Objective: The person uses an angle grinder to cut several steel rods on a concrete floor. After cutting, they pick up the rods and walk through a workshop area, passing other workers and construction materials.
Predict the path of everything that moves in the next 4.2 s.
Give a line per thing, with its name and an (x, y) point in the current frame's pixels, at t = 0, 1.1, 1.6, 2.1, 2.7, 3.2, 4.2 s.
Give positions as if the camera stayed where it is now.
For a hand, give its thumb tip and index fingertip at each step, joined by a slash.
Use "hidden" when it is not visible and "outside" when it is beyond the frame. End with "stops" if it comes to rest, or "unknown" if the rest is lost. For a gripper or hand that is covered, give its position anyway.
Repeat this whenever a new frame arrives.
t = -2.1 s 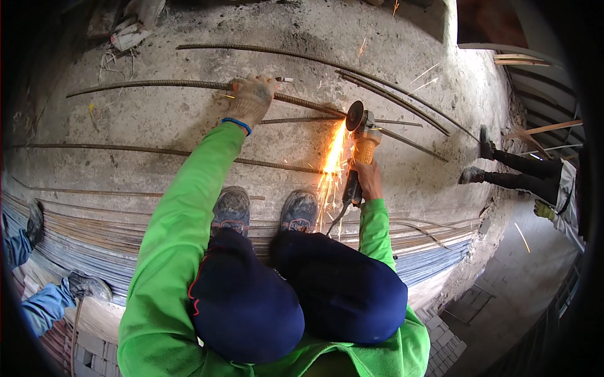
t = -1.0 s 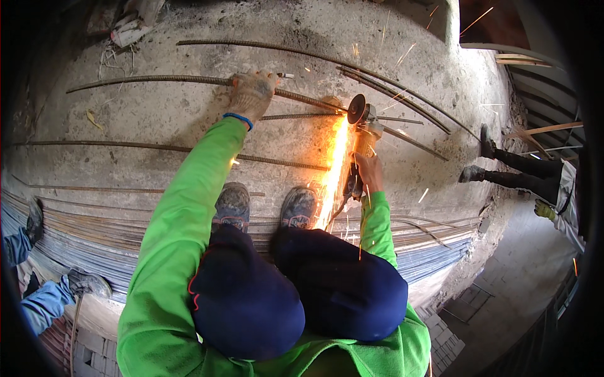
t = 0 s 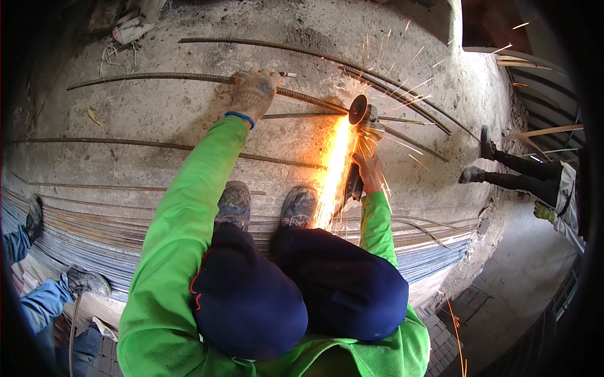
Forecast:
left hand: (271, 84)/(271, 76) (269, 87)/(274, 78) (269, 88)/(272, 77) (267, 87)/(273, 78) (283, 80)/(274, 86) (282, 80)/(273, 88) (275, 80)/(269, 87)

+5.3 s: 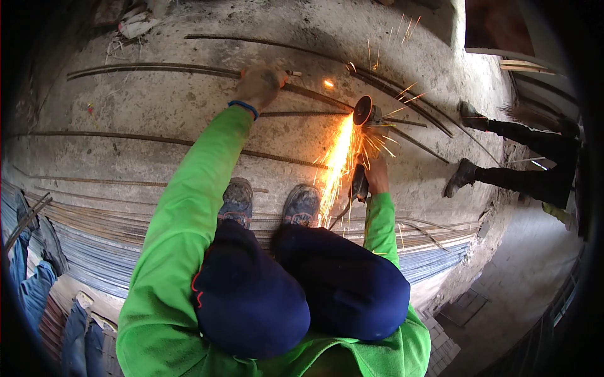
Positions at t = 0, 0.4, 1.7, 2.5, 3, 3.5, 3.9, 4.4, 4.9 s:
long ribbed steel rod: (268, 82) (273, 80) (285, 87) (276, 85) stops
left hand: (277, 75)/(270, 84) (281, 76)/(274, 85) (274, 84)/(277, 79) (282, 73)/(279, 69) (284, 79)/(281, 72) (286, 72)/(284, 72) (287, 72)/(281, 71) (288, 73)/(282, 72) (287, 71)/(286, 73)

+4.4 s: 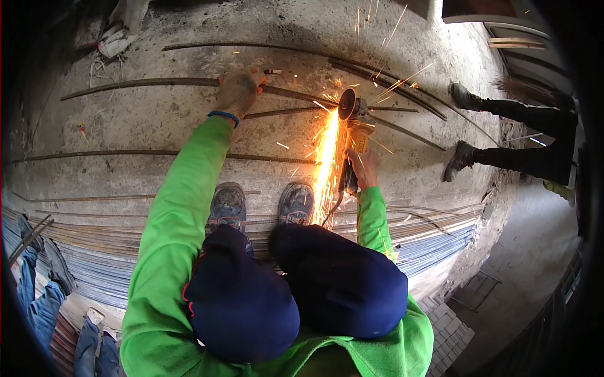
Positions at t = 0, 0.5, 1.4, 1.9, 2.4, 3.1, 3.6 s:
left hand: (263, 74)/(259, 73) (263, 72)/(262, 74) (261, 72)/(260, 71) (263, 71)/(262, 72) (259, 75)/(256, 75) (261, 81)/(261, 79) (254, 87)/(260, 78)

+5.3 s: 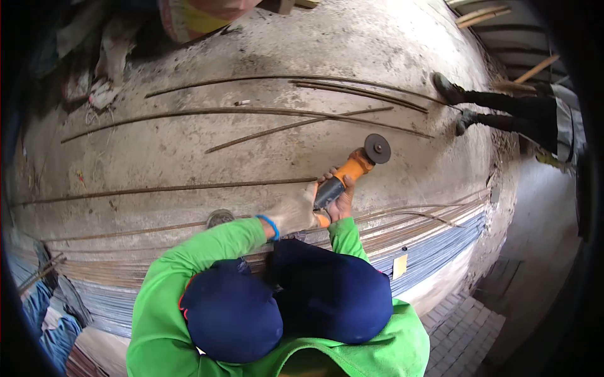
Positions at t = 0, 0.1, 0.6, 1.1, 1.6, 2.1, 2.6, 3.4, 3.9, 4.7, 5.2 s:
orange angle grinder: (351, 171) (344, 171) (341, 175) (346, 167) (360, 174) (365, 190) stops
long ribbed steel rod: (241, 110) (241, 110) (241, 110) (241, 110) (241, 110) (233, 105) (217, 99) (251, 58) (231, 71) (218, 57) (260, 93)
left hand: (323, 214)/(317, 187) (314, 210)/(306, 186) (293, 204)/(296, 183) (301, 193)/(301, 171) (256, 137)/(254, 114) (223, 101)/(221, 97) (206, 97)/(203, 89) (216, 77)/(203, 79) (189, 99)/(172, 99) (129, 120)/(139, 123) (207, 106)/(198, 108)
right hand: (350, 177)/(338, 170) (340, 175)/(330, 169) (330, 177)/(322, 172) (333, 167)/(325, 162) (353, 178)/(347, 176) (364, 194)/(351, 201) (346, 104)/(357, 101) (413, 68)/(429, 85) (458, 86)/(460, 76) (447, 64)/(472, 73) (396, 47)/(425, 46)

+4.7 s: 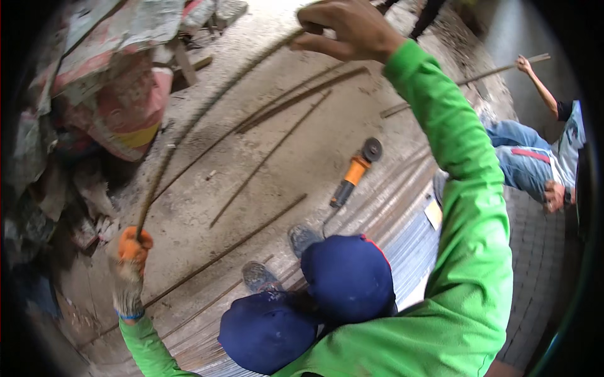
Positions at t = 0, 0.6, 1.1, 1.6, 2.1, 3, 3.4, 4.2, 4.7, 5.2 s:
long ribbed steel rod: (165, 165) (209, 157) (50, 269) outside outside (112, 372) outside (66, 297) stops
left hand: (137, 241)/(145, 238) (187, 196)/(181, 201) (85, 307)/(78, 319) outside outside (110, 356)/(116, 364) (126, 372)/outside (118, 322)/(115, 315) (169, 267)/(165, 266) (237, 209)/(236, 199)
right hand: (301, 46)/(332, 28) (277, 56)/(301, 31) outside (126, 350)/(144, 318) (143, 315)/(149, 296) (228, 310)/(234, 311) (204, 333)/(209, 336) (337, 358)/(350, 359) (298, 161)/(297, 153) (291, 119)/(285, 112)

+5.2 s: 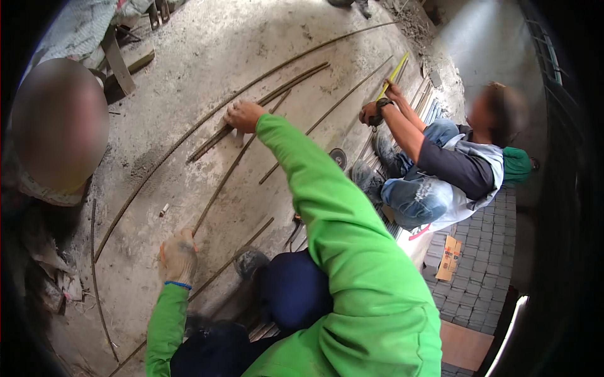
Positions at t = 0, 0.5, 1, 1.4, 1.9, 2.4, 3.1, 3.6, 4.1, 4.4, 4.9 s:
short steel rod piece: (95, 283) (95, 283) (92, 262) (91, 240) (158, 193) (186, 192) (183, 213) (149, 235) hidden hidden (143, 376)
short steel rod: (233, 166) (182, 230) (182, 209) (182, 209) (182, 209) (193, 198) (189, 223) (146, 263) hidden hidden outside
bunch of short steel rods: (255, 106) (170, 212) (177, 183) (176, 193) (178, 191) (189, 199) (186, 223) (144, 263) hidden hidden outside
left hand: (192, 245)/(189, 233) (163, 273)/(156, 267) (102, 290)/(93, 288) (96, 292)/(96, 293) (151, 227)/(142, 222) (181, 217)/(170, 206) (175, 231)/(170, 221) (142, 265)/(136, 252) (90, 314)/(72, 306) (64, 314)/(59, 305) (84, 364)/(84, 360)
right hand: (236, 124)/(229, 115) (166, 222)/(154, 215) (210, 188)/(179, 170) (199, 191)/(178, 170) (199, 188)/(186, 168) (254, 176)/(254, 166) (197, 176)/(207, 157) (158, 149)/(158, 159) unknown

